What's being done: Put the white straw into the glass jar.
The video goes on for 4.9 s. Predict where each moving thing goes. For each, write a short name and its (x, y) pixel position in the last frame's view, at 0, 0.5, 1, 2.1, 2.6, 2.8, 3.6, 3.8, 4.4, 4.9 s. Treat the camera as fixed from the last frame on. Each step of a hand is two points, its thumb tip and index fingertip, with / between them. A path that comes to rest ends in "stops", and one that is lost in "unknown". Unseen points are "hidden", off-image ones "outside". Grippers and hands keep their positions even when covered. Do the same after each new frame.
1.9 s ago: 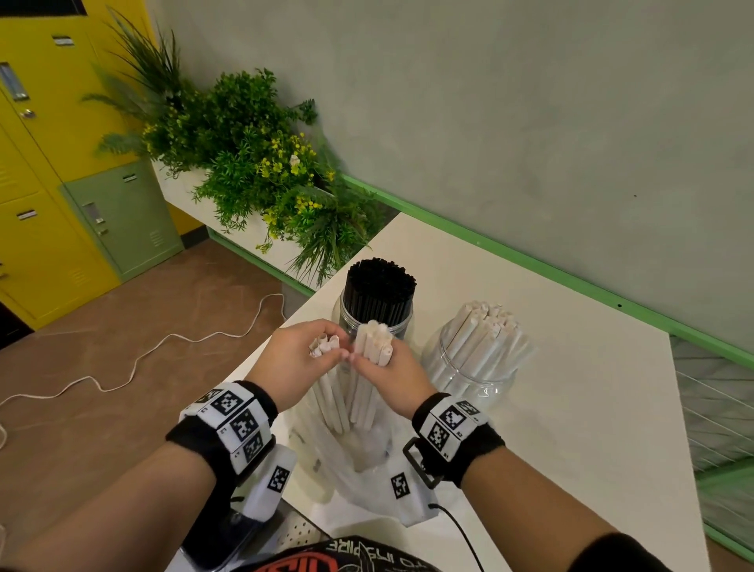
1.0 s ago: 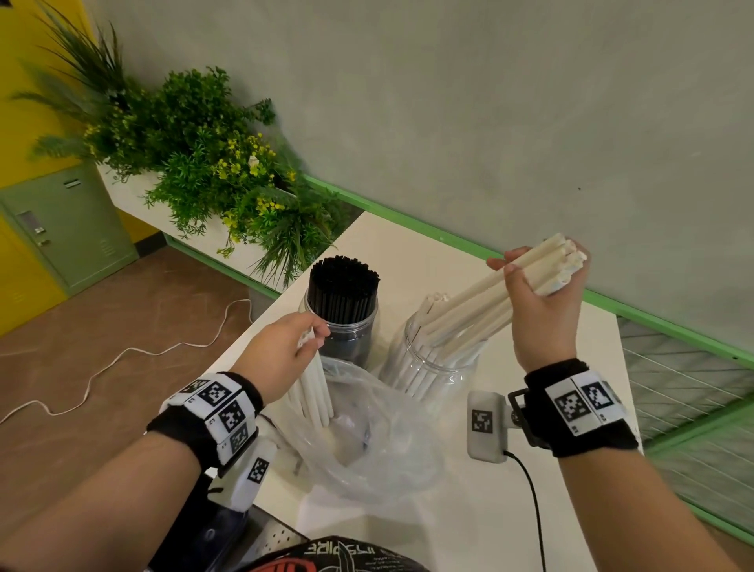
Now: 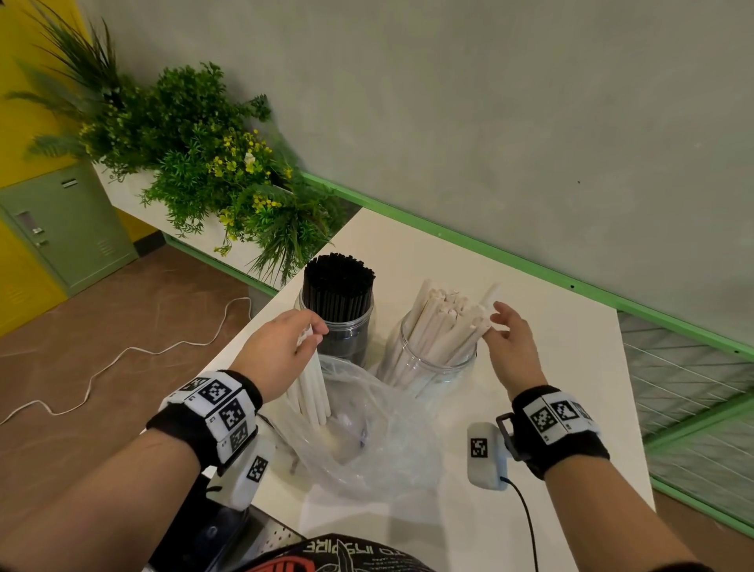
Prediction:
right hand: (485, 324)/(494, 303) (450, 322)/(457, 325) (467, 306)/(501, 274) (471, 319)/(475, 274) (427, 328)/(421, 296) (416, 330)/(416, 291) (411, 315)/(424, 290) (423, 305)/(438, 277) (425, 296)/(421, 273) (430, 286)/(423, 286)

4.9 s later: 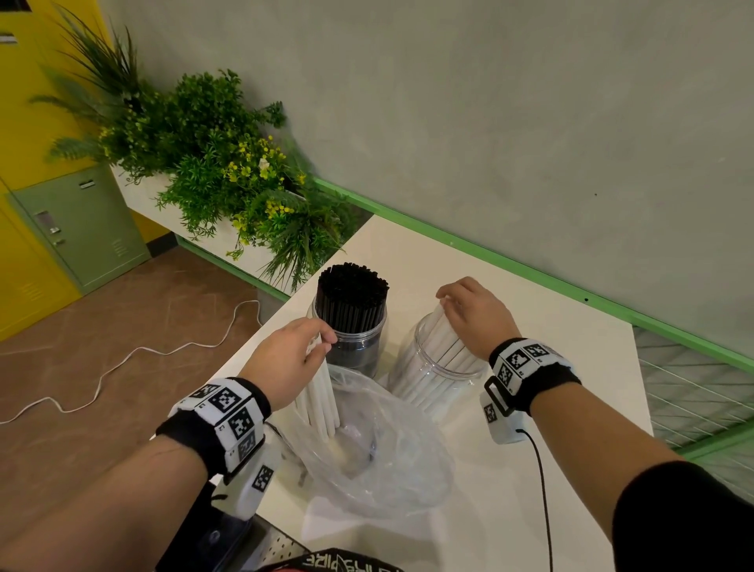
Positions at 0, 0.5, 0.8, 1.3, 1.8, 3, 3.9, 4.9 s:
second bundle of white wrapped straws: (320, 392) (316, 389) (308, 394) (304, 407) (309, 415) (313, 405) (347, 400) (479, 317)
small bunch of white wrapped straws: hidden hidden hidden (321, 375) (382, 356) hidden hidden hidden
left hand: (326, 342)/(333, 342) (328, 358)/(325, 329) (316, 374)/(312, 336) (312, 387)/(306, 343) (306, 370)/(311, 366) (319, 364)/(321, 351) (304, 394)/(310, 374) (421, 368)/(433, 350)
right hand: (445, 299)/(437, 298) (437, 317)/(435, 303) (392, 328)/(395, 291) (296, 408)/(308, 370) (379, 325)/(377, 326) (403, 345)/(414, 311) (337, 366)/(342, 353) (504, 274)/(514, 268)

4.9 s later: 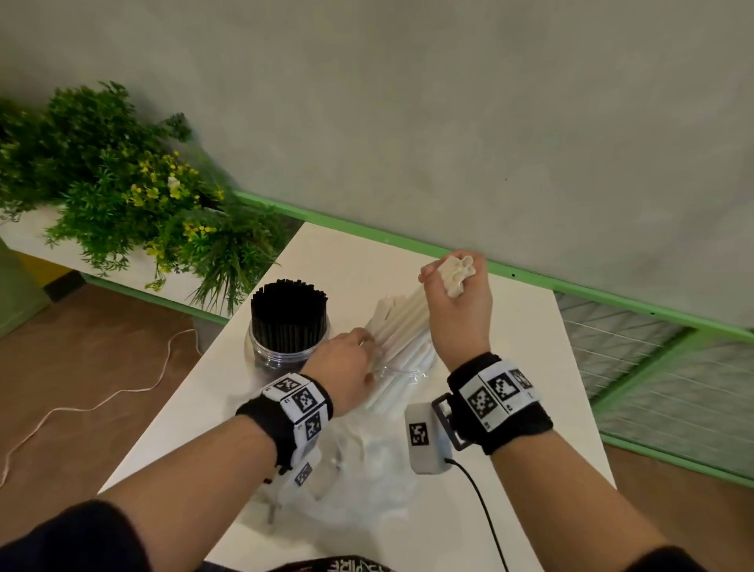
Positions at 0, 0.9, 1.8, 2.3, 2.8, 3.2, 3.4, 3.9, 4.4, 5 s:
second bundle of white wrapped straws: (416, 315) (410, 344) hidden hidden hidden hidden hidden hidden hidden hidden
left hand: (372, 373)/(381, 352) (413, 327)/(402, 304) (404, 301)/(422, 253) (396, 329)/(399, 306) (375, 331)/(395, 314) (386, 337)/(396, 318) (379, 337)/(395, 318) (377, 337)/(373, 293) (398, 293)/(398, 298) (389, 306)/(376, 297)
right hand: (432, 270)/(440, 263) (398, 360)/(417, 319) (403, 345)/(427, 308) (405, 348)/(432, 319) (421, 337)/(430, 316) (436, 325)/(433, 304) (407, 331)/(413, 300) (402, 340)/(420, 298) (380, 359)/(420, 308) (393, 350)/(431, 293)

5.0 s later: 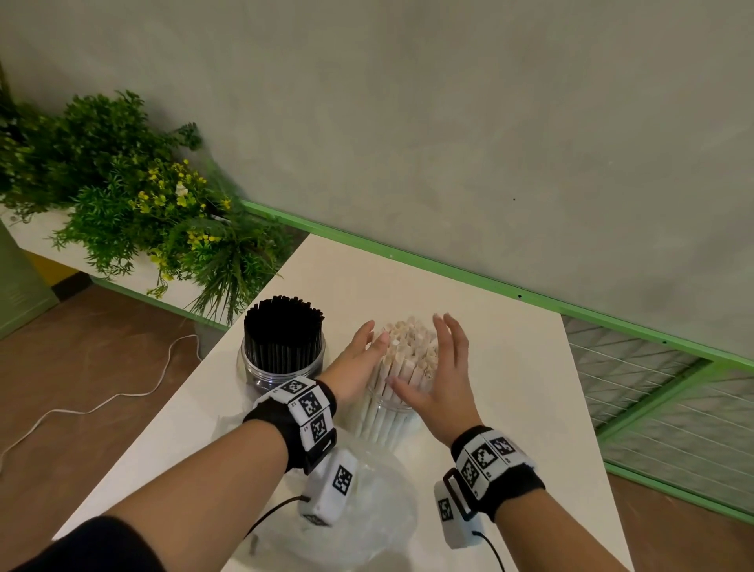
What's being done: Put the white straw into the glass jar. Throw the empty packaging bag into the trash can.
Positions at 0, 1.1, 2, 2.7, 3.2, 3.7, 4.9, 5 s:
clear plastic packaging bag: (348, 501) (348, 501) (278, 502) (286, 536) (349, 489) (348, 539) (418, 524) (418, 535)
left hand: (386, 330)/(374, 318) (267, 382)/(274, 382) (229, 441)/(237, 434) (244, 418)/(258, 425) (216, 416)/(238, 431) (217, 386)/(227, 381) (320, 362)/(315, 315) (333, 356)/(334, 340)
right hand: (389, 376)/(431, 317) (404, 409)/(417, 403) (402, 485)/(402, 463) (377, 514)/(376, 465) (485, 474)/(466, 445) (475, 443)/(495, 442) (544, 405)/(537, 400) (545, 400)/(535, 390)

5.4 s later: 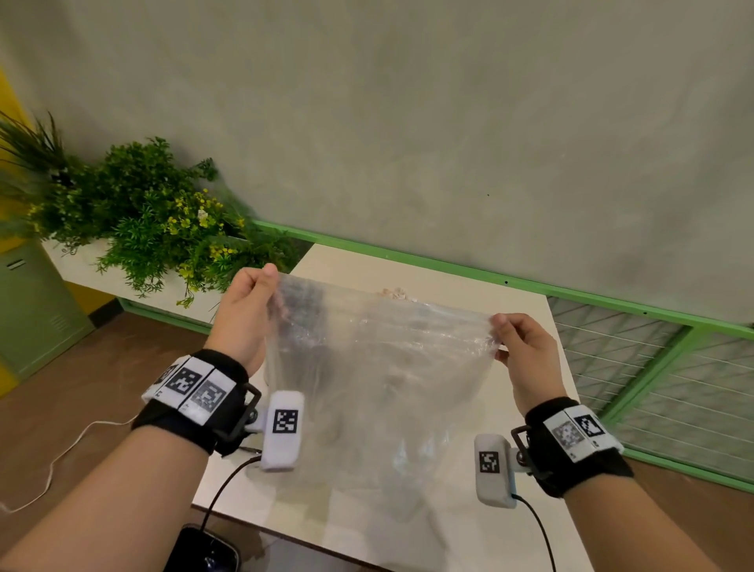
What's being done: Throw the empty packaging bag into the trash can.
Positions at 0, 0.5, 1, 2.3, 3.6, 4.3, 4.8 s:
clear plastic packaging bag: (375, 380) (370, 366) (356, 316) (351, 331) (374, 339) (402, 310) (393, 336)
left hand: (270, 267)/(273, 287) (415, 286)/(410, 278) (275, 214)/(287, 222) (365, 228)/(369, 224) (270, 336)/(265, 329) (376, 331)/(390, 332) (365, 358)/(369, 300)
right hand: (497, 315)/(490, 324) (430, 278)/(433, 276) (468, 357)/(463, 357) (427, 331)/(420, 340) (474, 344)/(491, 351) (421, 343)/(487, 285) (422, 355)/(416, 304)

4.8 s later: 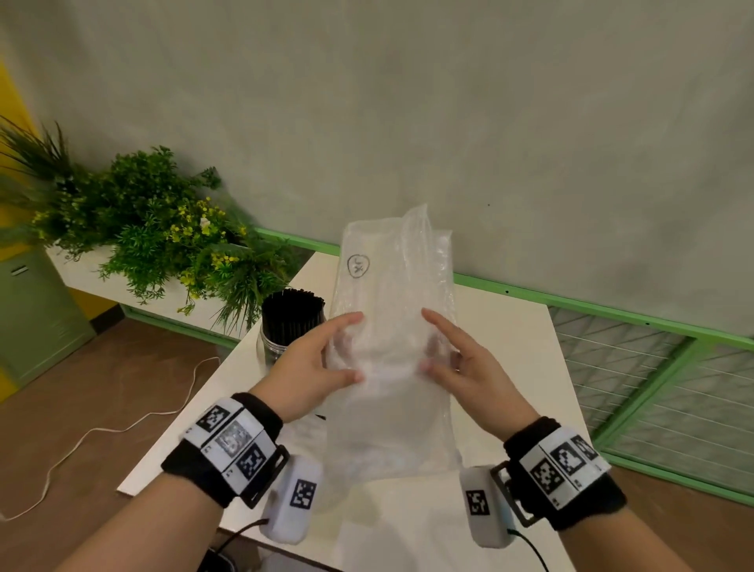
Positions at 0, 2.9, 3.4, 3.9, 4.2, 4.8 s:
clear plastic packaging bag: (391, 348) hidden outside stops

